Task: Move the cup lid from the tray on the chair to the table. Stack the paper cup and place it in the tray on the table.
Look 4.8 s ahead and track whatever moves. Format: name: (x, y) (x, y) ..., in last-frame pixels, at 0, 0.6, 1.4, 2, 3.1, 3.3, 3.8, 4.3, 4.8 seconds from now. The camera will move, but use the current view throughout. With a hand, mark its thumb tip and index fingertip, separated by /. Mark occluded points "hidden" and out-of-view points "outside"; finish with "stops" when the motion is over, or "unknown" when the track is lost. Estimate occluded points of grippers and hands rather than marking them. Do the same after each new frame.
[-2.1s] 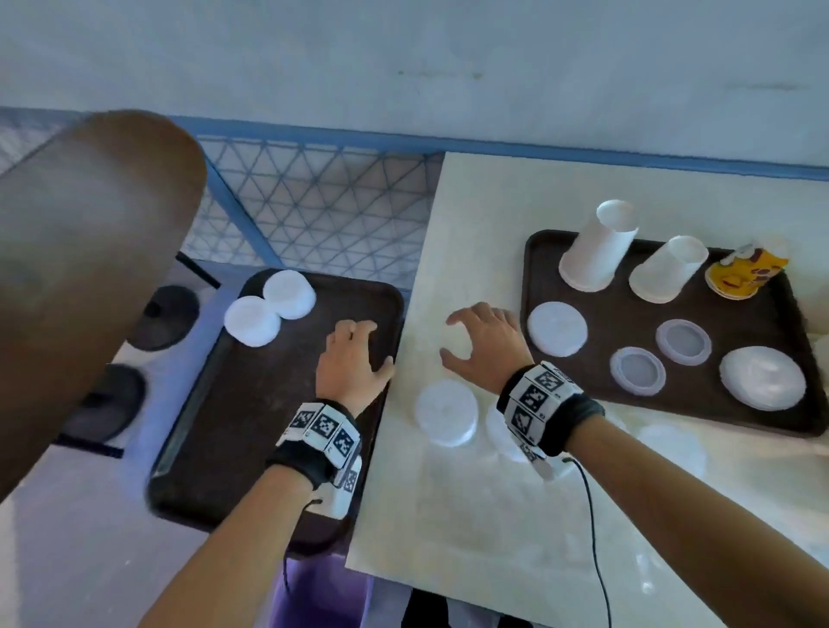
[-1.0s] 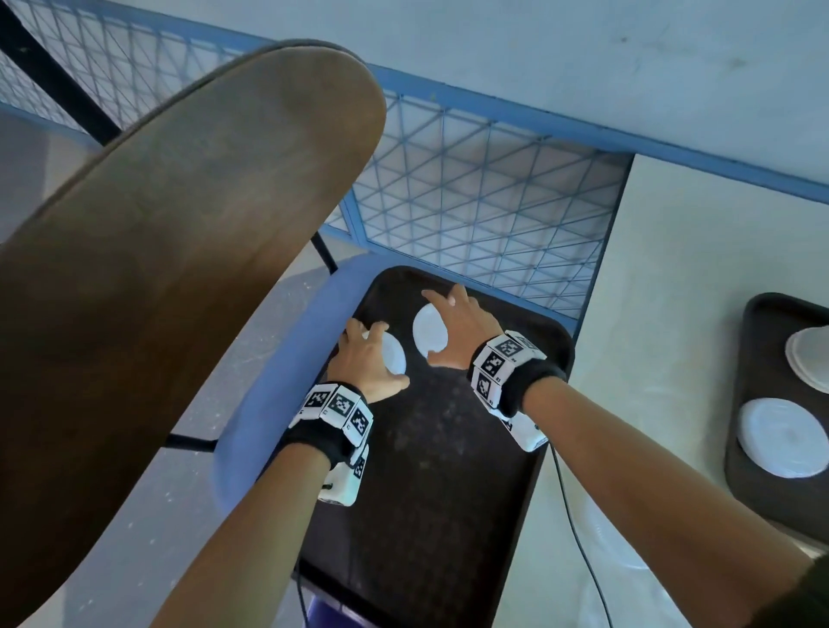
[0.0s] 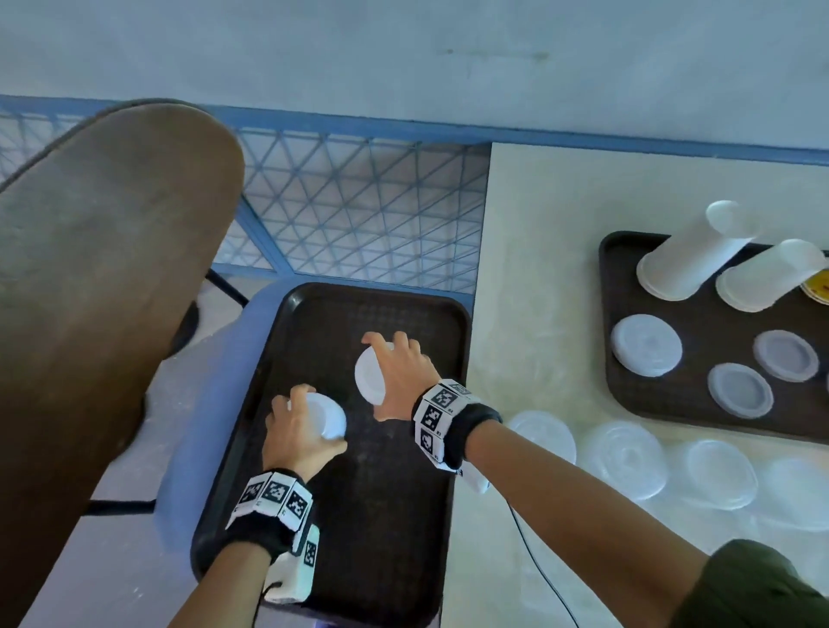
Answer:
stack of white cup lids: (321, 417) (664, 395) (791, 587) (740, 571) (733, 572) stops
stack of white cup lids: (376, 375) outside outside (809, 589) outside stops
left hand: (344, 446)/(311, 392) (658, 430)/(631, 349) (792, 626)/(754, 532) (748, 612)/(717, 527) outside outside outside outside outside
right hand: (377, 416)/(368, 342) (780, 455)/(812, 364) outside (782, 621)/(785, 540) outside outside outside outside outside

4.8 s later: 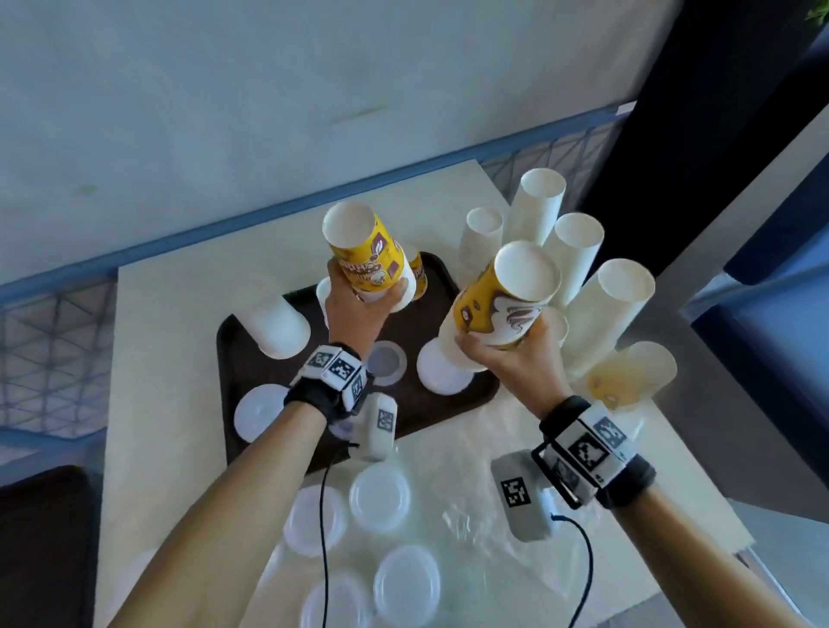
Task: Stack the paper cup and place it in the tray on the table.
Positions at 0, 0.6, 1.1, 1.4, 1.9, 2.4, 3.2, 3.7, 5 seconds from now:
yellow printed paper cup stack: (368, 256) (397, 224) (400, 256) (398, 266) hidden hidden hidden hidden hidden
yellow printed paper cup stack: (500, 302) (483, 126) (397, 163) (397, 192) (397, 213) (397, 213) (397, 213) (397, 213) hidden
yellow printed paper cup stack: (628, 377) (628, 377) (628, 377) (628, 377) (628, 377) (626, 380) (652, 391) (483, 131) (392, 170)
white paper cup stack: (553, 326) (553, 326) (553, 326) (553, 326) (553, 326) (536, 343) (535, 342) (352, 297) (331, 286)
left hand: (411, 282)/(362, 256) (422, 250)/(385, 226) (426, 266)/(391, 250) (423, 267)/(390, 251) (431, 325)/(434, 305) (567, 378)/(520, 327) (551, 373)/(523, 324) (387, 321)/(338, 288) (385, 332)/(381, 333)
right hand: (454, 339)/(481, 302) (431, 165)/(479, 141) (372, 195)/(410, 160) (374, 220)/(410, 185) (444, 317)/(450, 297) (592, 412)/(656, 386) (605, 416)/(617, 400) (424, 177)/(449, 155) (459, 294)/(479, 277)

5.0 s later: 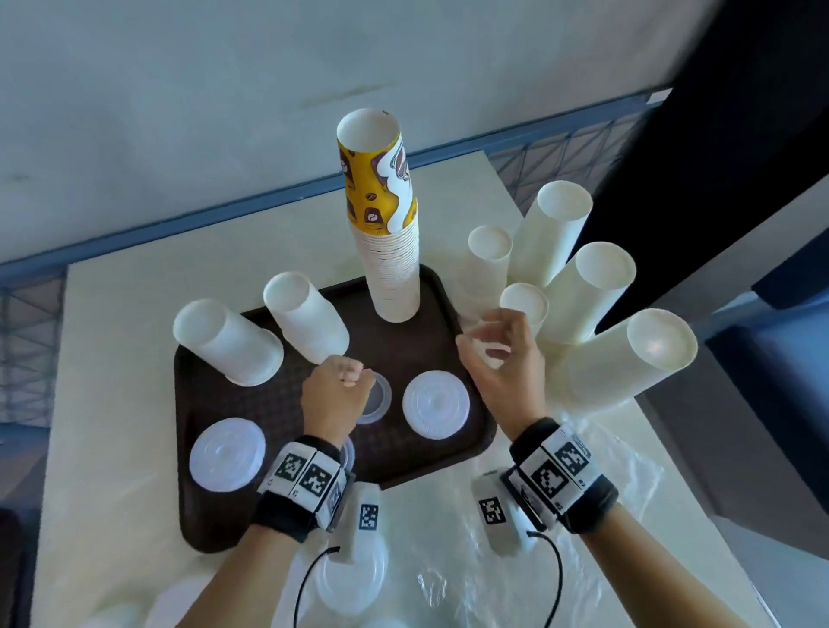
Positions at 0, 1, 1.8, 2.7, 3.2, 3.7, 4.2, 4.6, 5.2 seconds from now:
white paper cup stack: (518, 315) (513, 325) (533, 351) (322, 162) (228, 204) (239, 227) stops
white paper cup stack: (483, 268) (482, 264) (476, 265) (277, 276) (292, 310) hidden hidden hidden hidden
tall white paper cup stack: (583, 293) (583, 293) (583, 293) (583, 293) (583, 293) (583, 293) (583, 293) (589, 285) (536, 307)
tall white paper cup stack: (624, 360) (624, 360) (624, 360) (624, 360) (624, 360) (624, 360) (624, 360) (642, 361) (637, 366)
left hand: (367, 369)/(362, 370) (501, 303)/(467, 261) (506, 303)/(463, 261) (316, 306)/(264, 273) (323, 317)/(275, 290) (364, 379)/(354, 381) (592, 331)/(548, 275) (619, 317)/(565, 268) (578, 345)/(501, 287)
right hand: (455, 339)/(481, 319) (476, 346)/(520, 319) (494, 373)/(522, 332) (249, 242)/(308, 164) (197, 250)/(250, 179) (404, 381)/(428, 368) (576, 407)/(664, 353) (585, 389)/(631, 354) (580, 399)/(625, 359)

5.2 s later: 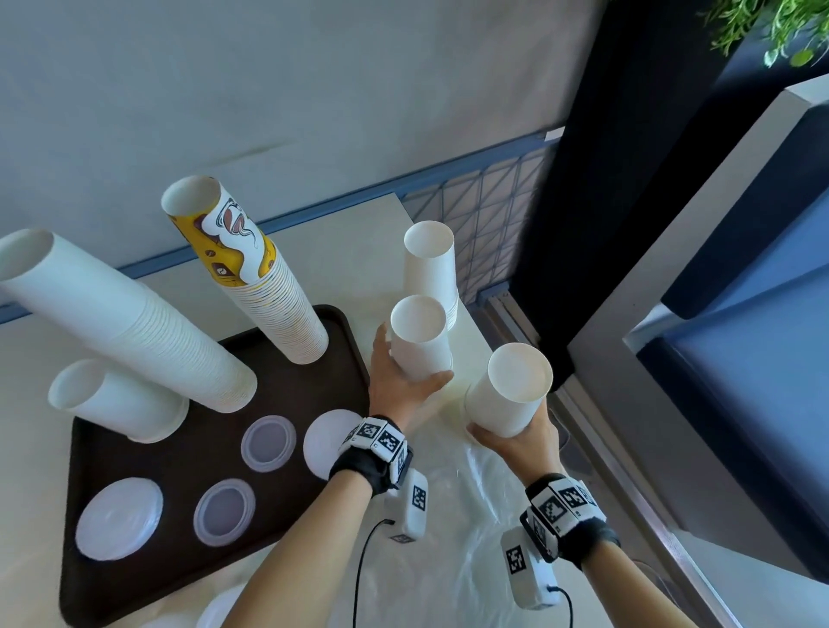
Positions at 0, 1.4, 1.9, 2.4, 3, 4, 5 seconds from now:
stack of white cup lids: (223, 609) (223, 609) (223, 609) (223, 609) (223, 609) (248, 613) (246, 614)
tall white paper cup stack: (420, 339) outside (114, 386) (134, 417) hidden hidden hidden
tall white paper cup stack: (509, 390) outside outside outside (21, 387) stops
tall white paper cup stack: (430, 268) (430, 268) (430, 268) (430, 268) (430, 268) (429, 271) (341, 356)
left hand: (457, 374)/(391, 323) (38, 395)/outside (140, 415)/(98, 387) (147, 437)/(95, 410) (159, 607)/(154, 547) outside/(249, 571) outside/(253, 571)
right hand: (469, 427)/(514, 383) outside outside outside/(46, 320) (366, 377)/(411, 364) (394, 314)/(453, 272) (338, 424)/(366, 345)

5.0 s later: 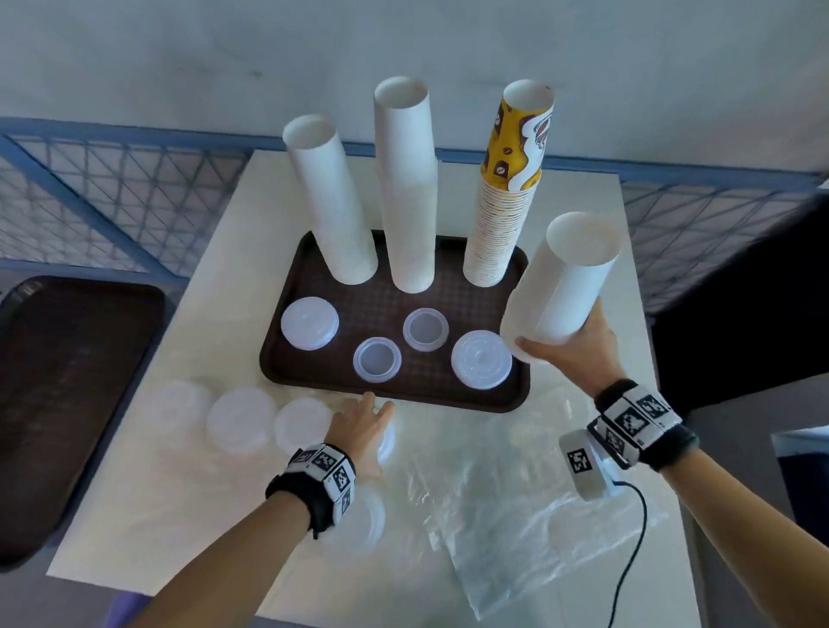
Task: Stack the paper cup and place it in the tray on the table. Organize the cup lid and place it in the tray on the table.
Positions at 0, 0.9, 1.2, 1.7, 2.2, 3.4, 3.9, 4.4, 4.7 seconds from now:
stack of white cup lids: (370, 435) (291, 381) (266, 369) (266, 364) (334, 323) (430, 327) (432, 319) (423, 319) (423, 319)
tall white paper cup stack: (560, 285) outside (275, 55) (307, 136) (309, 155) stops
left hand: (372, 466)/(385, 411) (293, 414)/(299, 352) (266, 400)/(274, 342) (268, 392)/(272, 338) (341, 355)/(344, 305) (431, 359)/(457, 297) (436, 344)/(447, 296) (343, 359)/(350, 324) (288, 522)/(291, 458)
right hand: (520, 338)/(569, 290) (237, 99)/(312, 47) (270, 133)/(335, 90) (300, 205)/(361, 162) (418, 367)/(434, 346) (530, 484)/(545, 452) (507, 479)/(522, 445) (402, 520)/(418, 462) (326, 576)/(342, 473)

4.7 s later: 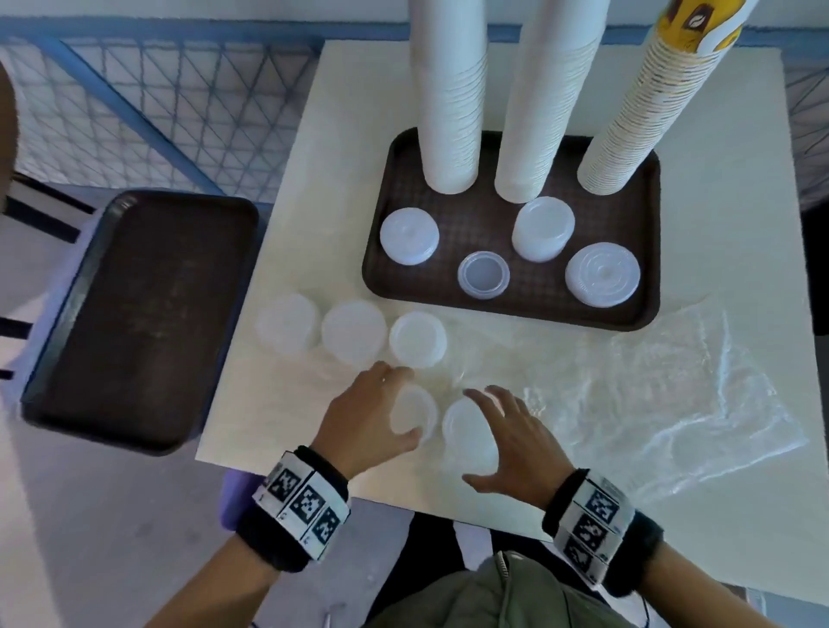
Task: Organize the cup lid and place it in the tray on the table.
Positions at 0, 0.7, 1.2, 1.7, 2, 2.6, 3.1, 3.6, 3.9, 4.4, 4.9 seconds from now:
stack of white cup lids: (411, 412) (418, 414) (405, 410) (474, 262) (486, 264) (489, 266) (480, 262) stops
stack of white cup lids: (470, 433) (465, 426) (497, 408) (591, 389) (627, 383) (633, 364) (573, 215) (541, 209) stops
left hand: (424, 426)/(416, 369) (436, 443)/(412, 379) (421, 443)/(395, 376) (490, 296)/(466, 235) (511, 290)/(479, 238) (506, 294)/(484, 241) (479, 276)/(449, 230) (435, 359)/(411, 300) (433, 363)/(419, 303) (438, 368)/(424, 312) (435, 371)/(425, 315)
right hand: (460, 476)/(464, 385) (454, 456)/(459, 388) (475, 442)/(493, 373) (557, 415)/(603, 351) (592, 404)/(643, 344) (600, 382)/(648, 326) (550, 247)/(584, 180) (529, 242)/(550, 178) stops

